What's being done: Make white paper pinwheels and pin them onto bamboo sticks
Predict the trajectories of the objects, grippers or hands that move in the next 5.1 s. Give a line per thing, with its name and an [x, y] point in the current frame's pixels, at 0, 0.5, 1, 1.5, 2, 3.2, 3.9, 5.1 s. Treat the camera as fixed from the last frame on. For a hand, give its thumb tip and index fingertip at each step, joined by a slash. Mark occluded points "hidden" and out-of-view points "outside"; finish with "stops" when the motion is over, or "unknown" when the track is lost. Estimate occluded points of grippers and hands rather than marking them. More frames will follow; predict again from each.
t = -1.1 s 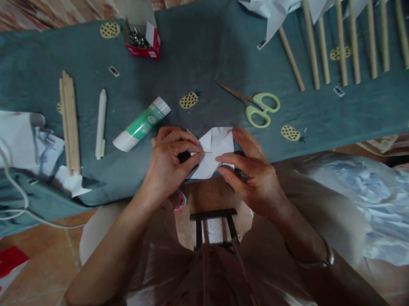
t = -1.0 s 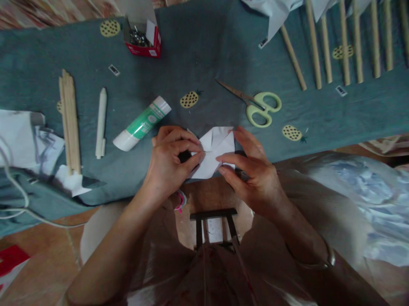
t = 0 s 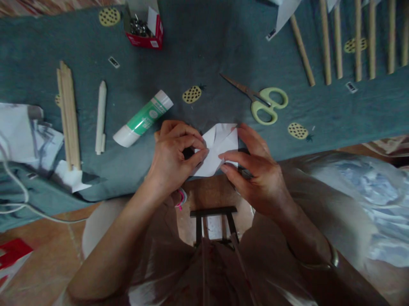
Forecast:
left hand: [207, 149]/[204, 154] [206, 150]/[204, 154] [207, 151]/[204, 151] [205, 150]/[204, 151] [206, 150]/[204, 150] [207, 151]/[204, 150] [207, 150]/[205, 151] [210, 156]/[215, 160]
right hand: [225, 166]/[217, 162] [230, 168]/[207, 155] [226, 168]/[206, 156] [225, 169]/[219, 167] [221, 158]/[218, 161] [218, 157]/[218, 159] [220, 160]/[210, 157] [228, 164]/[209, 157]

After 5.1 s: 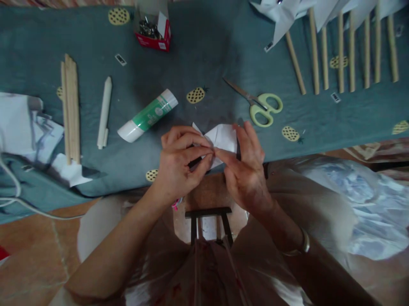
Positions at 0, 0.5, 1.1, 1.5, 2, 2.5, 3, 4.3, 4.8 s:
white paper pinwheel: [216, 143] [216, 143] [219, 145] [218, 145] [218, 145] [220, 144] [220, 144] [209, 150] [211, 149]
left hand: [211, 153]/[215, 157] [212, 156]/[216, 158] [212, 155]/[215, 157] [212, 155]/[215, 157] [214, 156]/[216, 156] [214, 154]/[220, 152] [217, 156]/[219, 153] [197, 134]/[203, 140] [198, 134]/[204, 137]
right hand: [228, 161]/[210, 154] [234, 161]/[216, 150] [238, 148]/[235, 145] [233, 148]/[228, 145] [233, 152]/[225, 148] [233, 152]/[225, 150] [231, 153]/[225, 149] [214, 157]/[189, 145] [223, 162]/[206, 153]

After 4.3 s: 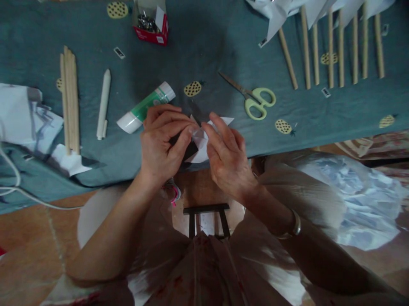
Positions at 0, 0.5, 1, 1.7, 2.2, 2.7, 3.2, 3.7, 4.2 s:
white paper pinwheel: [204, 141] [207, 140] [211, 140] [209, 137] [207, 129] [211, 135] [212, 136] [212, 136] [207, 132]
left hand: [192, 124]/[199, 131] [194, 124]/[200, 128] [186, 121]/[193, 126] [190, 129]/[183, 106] [208, 136]/[191, 103] [211, 141]/[199, 110] [215, 145]/[204, 113] [216, 144]/[204, 112] [209, 137]/[198, 107]
right hand: [209, 148]/[186, 136] [218, 153]/[202, 145] [232, 144]/[229, 122] [227, 141]/[229, 118] [227, 138]/[234, 111] [217, 138]/[218, 122] [213, 135]/[218, 126] [209, 136]/[215, 128] [211, 134]/[218, 129]

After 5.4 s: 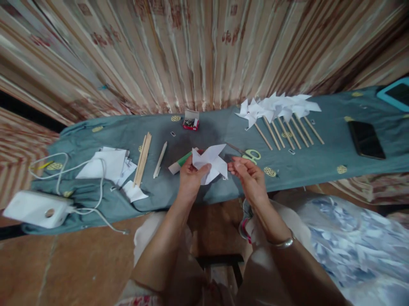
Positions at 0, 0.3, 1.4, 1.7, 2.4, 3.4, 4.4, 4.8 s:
white paper pinwheel: [210, 163] [195, 154] [165, 145] [167, 144] [170, 145] [203, 151] [207, 152] [207, 153]
left hand: [213, 164]/[203, 153] [198, 156]/[189, 149] [166, 145]/[160, 140] [167, 145]/[162, 143] [172, 146]/[165, 143] [204, 153]/[198, 145] [209, 155]/[201, 146] [209, 155]/[201, 147]
right hand: [234, 162]/[233, 160] [223, 155]/[223, 154] [192, 122]/[190, 124] [192, 121]/[189, 122] [201, 127]/[201, 132] [227, 166]/[226, 169] [224, 168]/[222, 172] [223, 172]/[222, 173]

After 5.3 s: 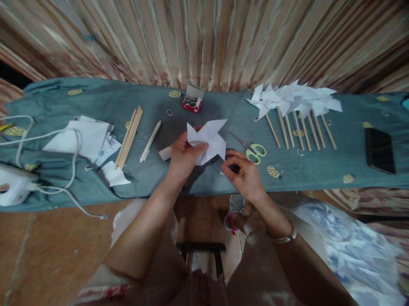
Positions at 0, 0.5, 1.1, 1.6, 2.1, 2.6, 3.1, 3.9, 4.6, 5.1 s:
white paper pinwheel: [208, 141] [216, 147] [232, 158] [233, 157] [233, 157] [217, 139] [218, 142] [217, 144] [214, 142] [203, 138]
metal thumbtack: [222, 167] [260, 150] [234, 164] [235, 164] [235, 164] [252, 153] hidden hidden hidden hidden
left hand: [210, 146]/[204, 134] [220, 151]/[215, 142] [237, 163]/[231, 151] [240, 164]/[231, 152] [240, 165]/[232, 154] [220, 145]/[214, 142] [221, 148]/[214, 142] [228, 150]/[213, 142] [217, 148]/[210, 144] [209, 142]/[202, 140]
right hand: [224, 166]/[223, 169] [253, 156]/[254, 158] [236, 167]/[236, 168] [237, 166]/[237, 168] [235, 167]/[236, 168] [251, 157]/[249, 160] [240, 163]/[241, 167] [229, 171]/[230, 175] [223, 178]/[224, 182] [227, 150]/[227, 154]

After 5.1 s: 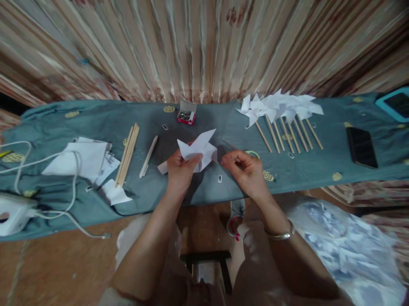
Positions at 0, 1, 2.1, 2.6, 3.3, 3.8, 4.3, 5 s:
white paper pinwheel: [199, 151] [182, 149] [181, 149] [183, 149] [184, 149] [183, 150] [185, 150] [211, 159]
left hand: [205, 155]/[198, 154] [186, 154]/[182, 147] [186, 154]/[181, 147] [188, 154]/[183, 147] [188, 154]/[183, 147] [189, 154]/[184, 147] [189, 154]/[184, 147] [216, 163]/[209, 156]
right hand: [223, 161]/[223, 165] [183, 120]/[181, 120] [184, 117]/[180, 117] [184, 112]/[185, 114] [187, 118]/[185, 120] [190, 114]/[186, 116] [209, 131]/[207, 132] [219, 157]/[219, 160]

